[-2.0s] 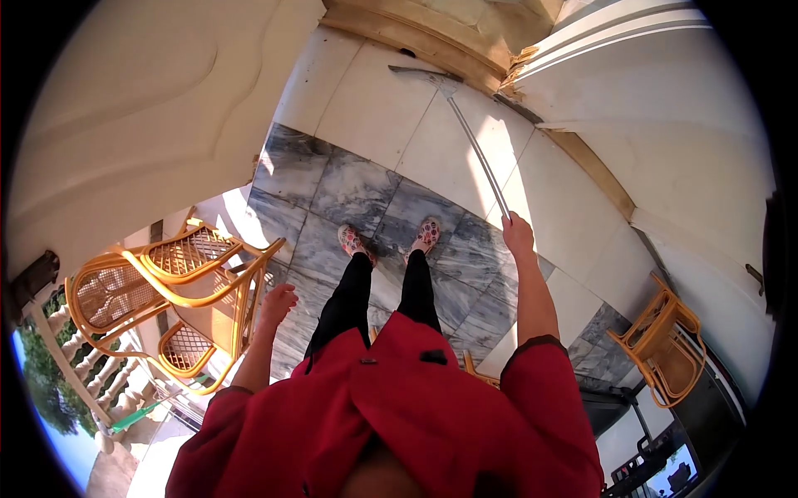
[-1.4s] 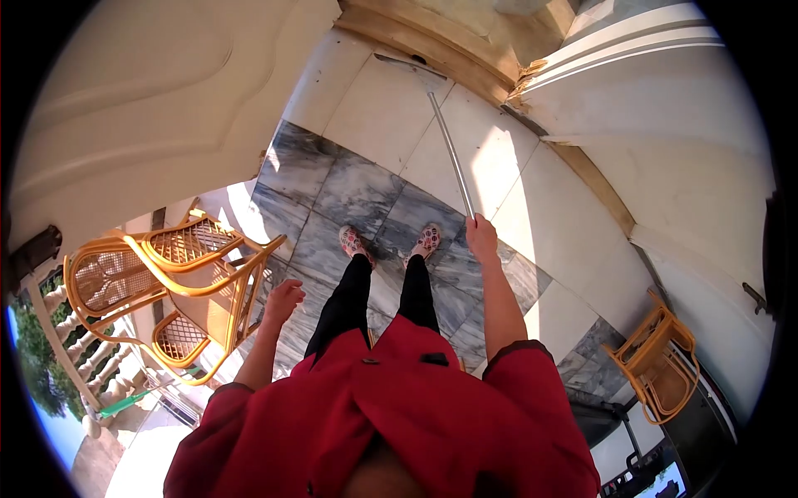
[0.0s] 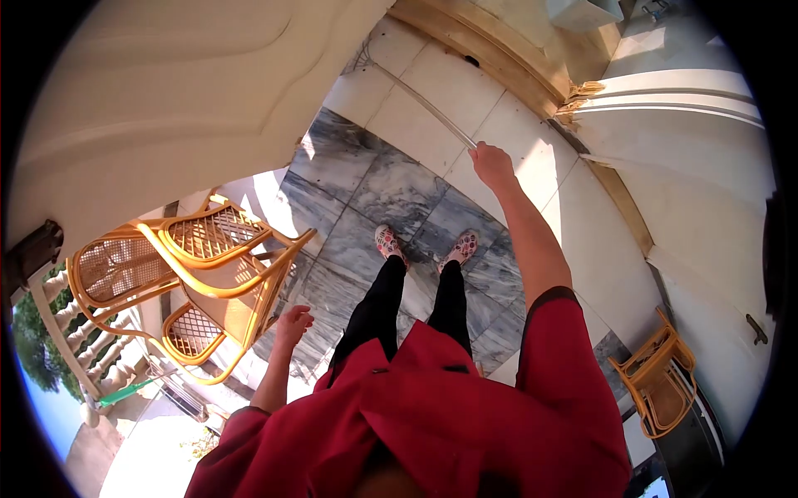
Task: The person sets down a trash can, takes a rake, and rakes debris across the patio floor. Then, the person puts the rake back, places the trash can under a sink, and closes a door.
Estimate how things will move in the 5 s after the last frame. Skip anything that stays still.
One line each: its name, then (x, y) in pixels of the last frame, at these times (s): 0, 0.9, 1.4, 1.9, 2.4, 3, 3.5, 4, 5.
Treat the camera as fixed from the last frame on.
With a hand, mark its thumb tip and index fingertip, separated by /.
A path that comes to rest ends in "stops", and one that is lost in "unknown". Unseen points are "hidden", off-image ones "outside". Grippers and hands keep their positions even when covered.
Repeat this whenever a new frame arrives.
long metal-handled floor squeegee (rake): (421, 101) (525, 134) (551, 127) (572, 243) (573, 228) (501, 216) (482, 150) (486, 137) (472, 148)
left hand: (307, 315)/(309, 309) (327, 299)/(329, 294) (342, 303)/(344, 297) (344, 294)/(346, 290) (342, 284)/(346, 278) (312, 293)/(315, 288) (296, 294)/(298, 289) (300, 290)/(302, 284) (300, 298)/(303, 293)
right hand: (470, 149)/(478, 152) (576, 194)/(587, 199) (614, 170)/(622, 168) (580, 351)/(583, 363) (561, 262)/(562, 256) (515, 324)/(522, 313) (495, 237)/(495, 242) (500, 226)/(500, 232) (479, 222)/(488, 235)

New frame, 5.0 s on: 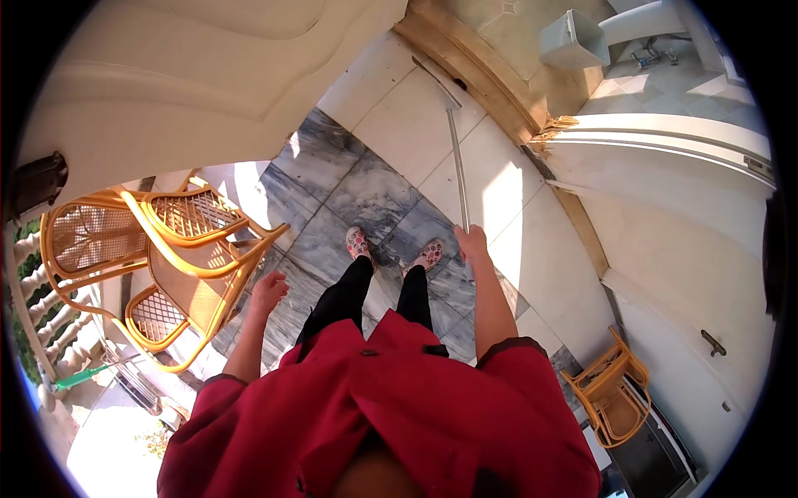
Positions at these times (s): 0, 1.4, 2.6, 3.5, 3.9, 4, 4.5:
long metal-handled floor squeegee (rake): (458, 162) (431, 127) (533, 127) (479, 172) (505, 117) (492, 140) (524, 225)
left hand: (282, 284)/(284, 280) (295, 288)/(297, 283) (306, 283)/(309, 278) (304, 284)/(307, 280) (308, 277)/(310, 273) (309, 279)/(311, 276) (317, 274)/(319, 268)
right hand: (457, 227)/(463, 239) (471, 175)/(474, 193) (580, 164)/(592, 170) (554, 210)/(566, 218) (569, 164)/(581, 170) (566, 186)/(578, 193) (554, 311)/(560, 321)

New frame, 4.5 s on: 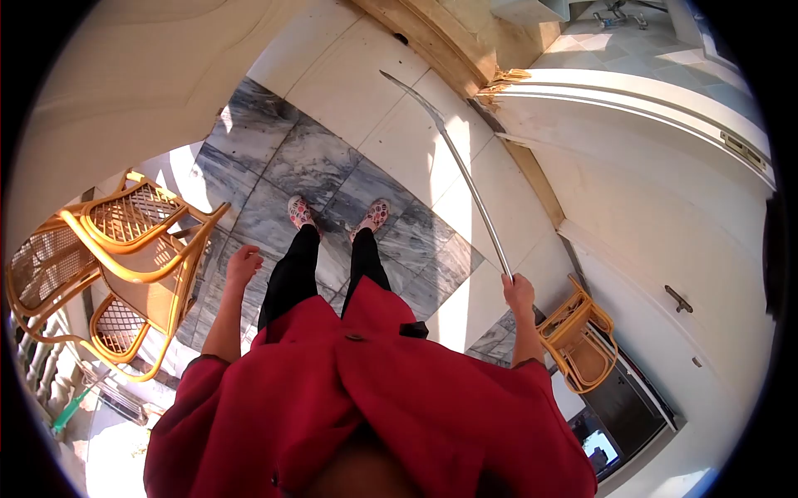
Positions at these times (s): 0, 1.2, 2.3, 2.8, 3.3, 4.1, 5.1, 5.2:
long metal-handled floor squeegee (rake): (470, 183) (443, 214) (410, 130) (431, 119) (453, 123) (511, 72) hidden hidden
left hand: (256, 257)/(258, 250) (257, 242)/(260, 236) (206, 280)/(207, 273) (225, 253)/(226, 245) (271, 213)/(273, 205) (286, 127)/(288, 123) unknown
right hand: (507, 272)/(514, 281) (444, 284)/(449, 286) (400, 206)/(407, 208) (419, 198)/(425, 199) (455, 201)/(457, 201) (533, 169)/(531, 176) unknown

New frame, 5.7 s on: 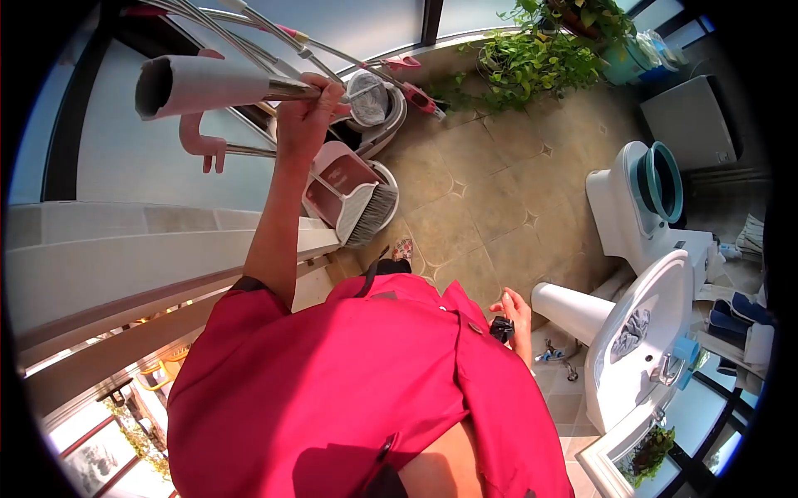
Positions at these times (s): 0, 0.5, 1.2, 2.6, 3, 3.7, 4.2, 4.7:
long metal-handled floor squeegee (rake): (294, 90) (246, 56) (339, 50) (339, 50) (339, 50) hidden hidden hidden
light gray rectangular trash can: (461, 335) (461, 335) (461, 335) (461, 335) (461, 335) (463, 333) (515, 281) (543, 252)
left hand: (335, 88)/(335, 90) (243, 41)/(237, 47) (390, 269)/(395, 270) (510, 274)/(507, 274) (493, 305)/(493, 303) (467, 320)/(467, 315) (526, 268)/(525, 263) (552, 245)/(553, 239)
right hand: (506, 296)/(505, 291) (526, 209)/(523, 206) (480, 86)/(478, 87) (385, 165)/(383, 165) (410, 178)/(410, 175) (383, 184)/(383, 177) (376, 253)/(376, 247) (419, 257)/(416, 254)

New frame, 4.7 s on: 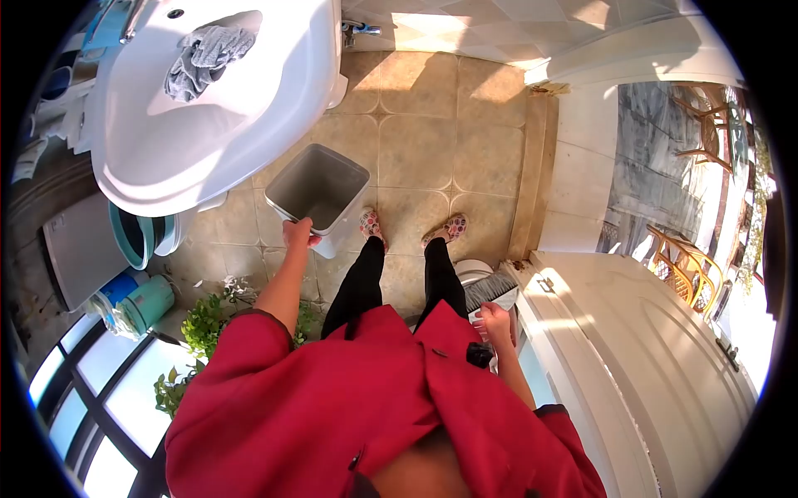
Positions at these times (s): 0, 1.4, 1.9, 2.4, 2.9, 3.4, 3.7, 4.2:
light gray rectangular trash can: (318, 193) (365, 67) (370, 72) stops
left hand: (310, 220)/(304, 222) (372, 57)/(374, 69) (343, 10)/(331, 15) (365, 5)/(353, 8) (398, 188)/(395, 178) (385, 104)/(393, 80) (464, 9)/outside unknown
right hand: (484, 307)/(482, 304) (510, 222)/(509, 222) (510, 215)/(510, 214) (527, 221)/(525, 220) (541, 278)/(540, 279) (561, 293)/(554, 296) (567, 294)/(561, 298) (608, 285)/(602, 283)

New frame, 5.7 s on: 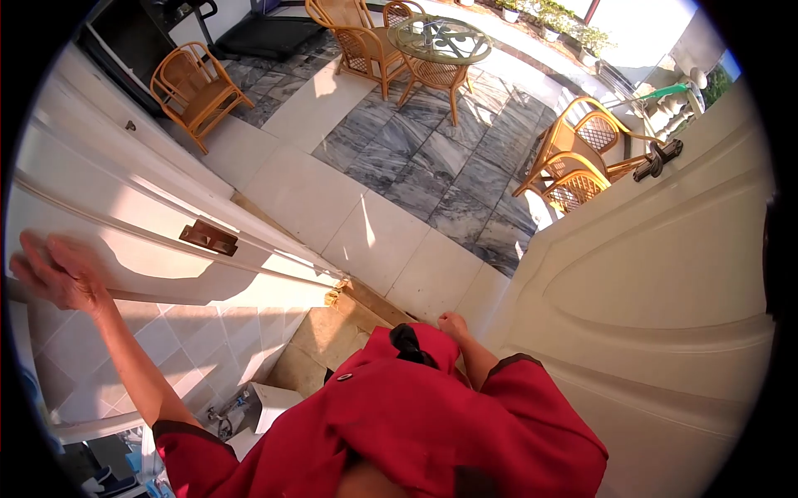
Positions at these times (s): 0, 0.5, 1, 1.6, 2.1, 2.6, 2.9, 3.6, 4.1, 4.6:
left hand: (51, 238)/(32, 232) (48, 242)/(37, 238) (44, 250)/(23, 240) (42, 251)/(23, 239) (40, 254)/(22, 241) (39, 257)/(21, 244) (40, 255)/(22, 244) (41, 252)/(25, 240) (43, 252)/(27, 238) (47, 245)/(32, 232)
right hand: (439, 321)/(440, 321) (456, 340)/(458, 342) (439, 328)/(440, 327) (439, 329)/(443, 328) stops

